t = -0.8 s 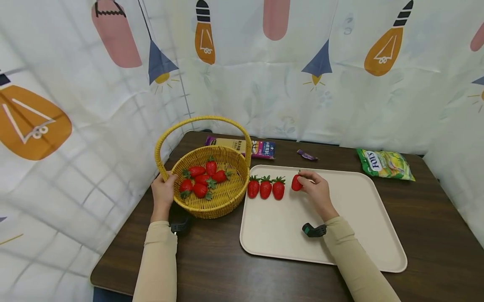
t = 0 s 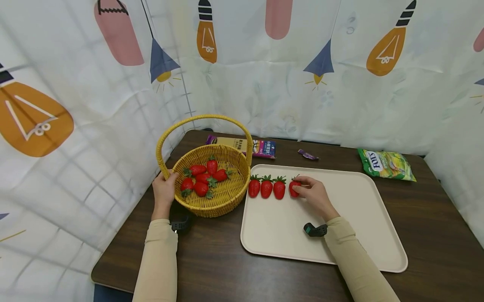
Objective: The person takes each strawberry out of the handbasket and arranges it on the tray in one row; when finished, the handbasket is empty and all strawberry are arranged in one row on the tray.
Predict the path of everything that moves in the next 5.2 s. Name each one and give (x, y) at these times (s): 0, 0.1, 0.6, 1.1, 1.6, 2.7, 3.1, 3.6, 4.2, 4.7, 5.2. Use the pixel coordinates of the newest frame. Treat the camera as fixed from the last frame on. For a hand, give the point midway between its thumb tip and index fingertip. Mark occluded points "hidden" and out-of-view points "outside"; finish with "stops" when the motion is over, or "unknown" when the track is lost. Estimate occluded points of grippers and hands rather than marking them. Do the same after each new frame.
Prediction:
red strawberry: (201, 189) (201, 189) (201, 189) (201, 189) (201, 189) (201, 189) (201, 189) (201, 189) (199, 193) (200, 200) (202, 202)
right hand: (288, 184) (287, 185) (286, 186) (285, 187) (292, 181) (214, 175) (197, 181) (193, 181) (189, 191) (191, 200) (193, 206)

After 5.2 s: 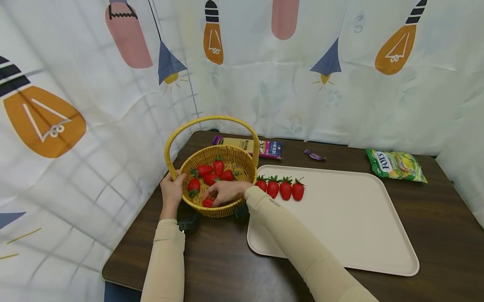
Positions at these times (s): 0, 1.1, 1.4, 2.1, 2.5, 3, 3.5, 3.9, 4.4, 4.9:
red strawberry: (209, 202) (210, 194) (209, 192) (220, 179) (235, 180) (264, 180) (291, 183) (311, 186) (318, 189) (315, 191)
right hand: (200, 206) (197, 198) (195, 196) (207, 181) (221, 178) (251, 178) (280, 179) (300, 182) (309, 185) (307, 187)

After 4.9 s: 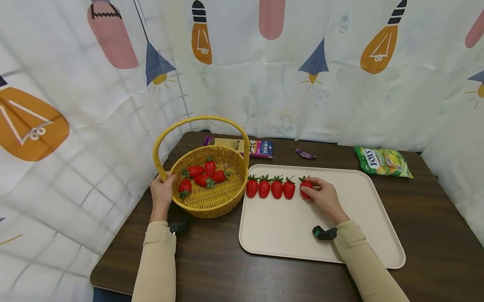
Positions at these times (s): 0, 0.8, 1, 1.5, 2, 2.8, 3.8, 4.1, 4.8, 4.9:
right hand: (298, 185) (296, 186) (295, 186) (303, 182) (293, 176) (237, 170) (206, 171) (205, 169) (205, 172) (204, 175)

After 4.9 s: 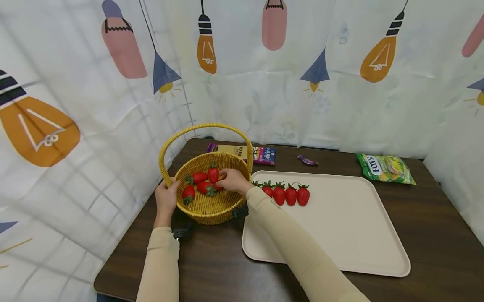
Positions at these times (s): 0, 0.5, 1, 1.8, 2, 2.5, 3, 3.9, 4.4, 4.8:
red strawberry: (219, 185) (215, 200) (215, 206) (213, 206) (212, 205) (212, 193) (226, 189) (267, 194) (290, 197) (309, 195)
right hand: (208, 181) (203, 193) (202, 207) (202, 209) (200, 207) (200, 192) (214, 183) (259, 191) (282, 192) (304, 189)

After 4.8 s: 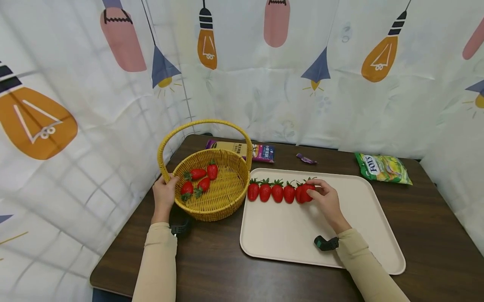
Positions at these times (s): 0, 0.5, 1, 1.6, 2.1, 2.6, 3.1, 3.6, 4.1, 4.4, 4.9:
red strawberry: (308, 193) (319, 193) (316, 196) stops
right hand: (302, 187) (316, 187) (312, 189) (311, 191) (312, 192) (312, 191) (316, 184) (275, 177) (231, 182) (218, 183) (204, 184)

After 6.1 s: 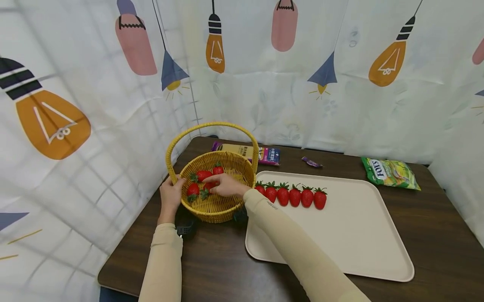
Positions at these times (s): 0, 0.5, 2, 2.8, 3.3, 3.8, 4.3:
red strawberry: (209, 187) (209, 196) (209, 207) (223, 195) (243, 196) (274, 196) (302, 199)
right hand: (198, 187) (199, 193) (194, 209) (209, 194) (232, 194) (265, 193) (295, 194)

